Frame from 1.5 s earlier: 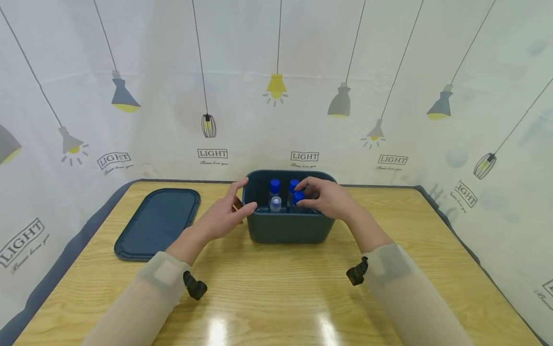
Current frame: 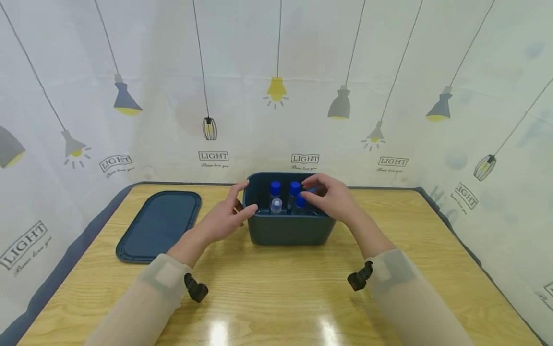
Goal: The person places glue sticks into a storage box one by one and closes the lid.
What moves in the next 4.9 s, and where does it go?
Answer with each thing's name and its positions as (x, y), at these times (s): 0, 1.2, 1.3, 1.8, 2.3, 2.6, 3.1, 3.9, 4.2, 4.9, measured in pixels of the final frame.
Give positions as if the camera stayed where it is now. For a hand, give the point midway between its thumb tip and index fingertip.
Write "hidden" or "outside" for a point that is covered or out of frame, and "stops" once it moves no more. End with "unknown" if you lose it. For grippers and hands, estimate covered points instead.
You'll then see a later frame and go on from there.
left hand: (255, 193) (255, 193) (255, 193) (225, 193) (148, 217) (132, 231) (130, 241) (127, 241) (125, 237) (132, 222)
right hand: (301, 189) (333, 196) stops

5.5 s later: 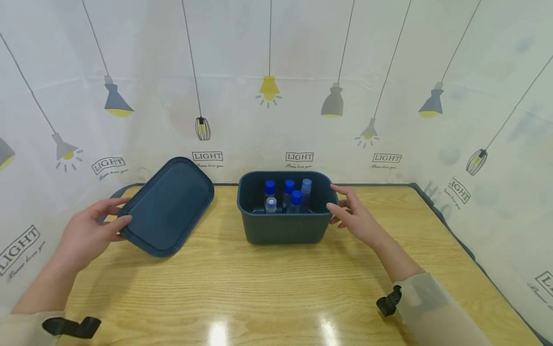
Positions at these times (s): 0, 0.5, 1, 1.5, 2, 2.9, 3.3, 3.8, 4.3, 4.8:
dark blue storage box lid: (166, 207) (187, 177) (223, 158) (263, 155) (285, 160) (291, 178) (290, 183) (289, 189) stops
left hand: (140, 206) (159, 177) (195, 157) (232, 154) (251, 160) (260, 183) (261, 194) (261, 208) (260, 212) (259, 215)
right hand: (328, 194) (328, 194) (328, 194) (329, 194) (329, 194) (329, 182) (328, 191) (327, 202) (326, 206) (325, 210)

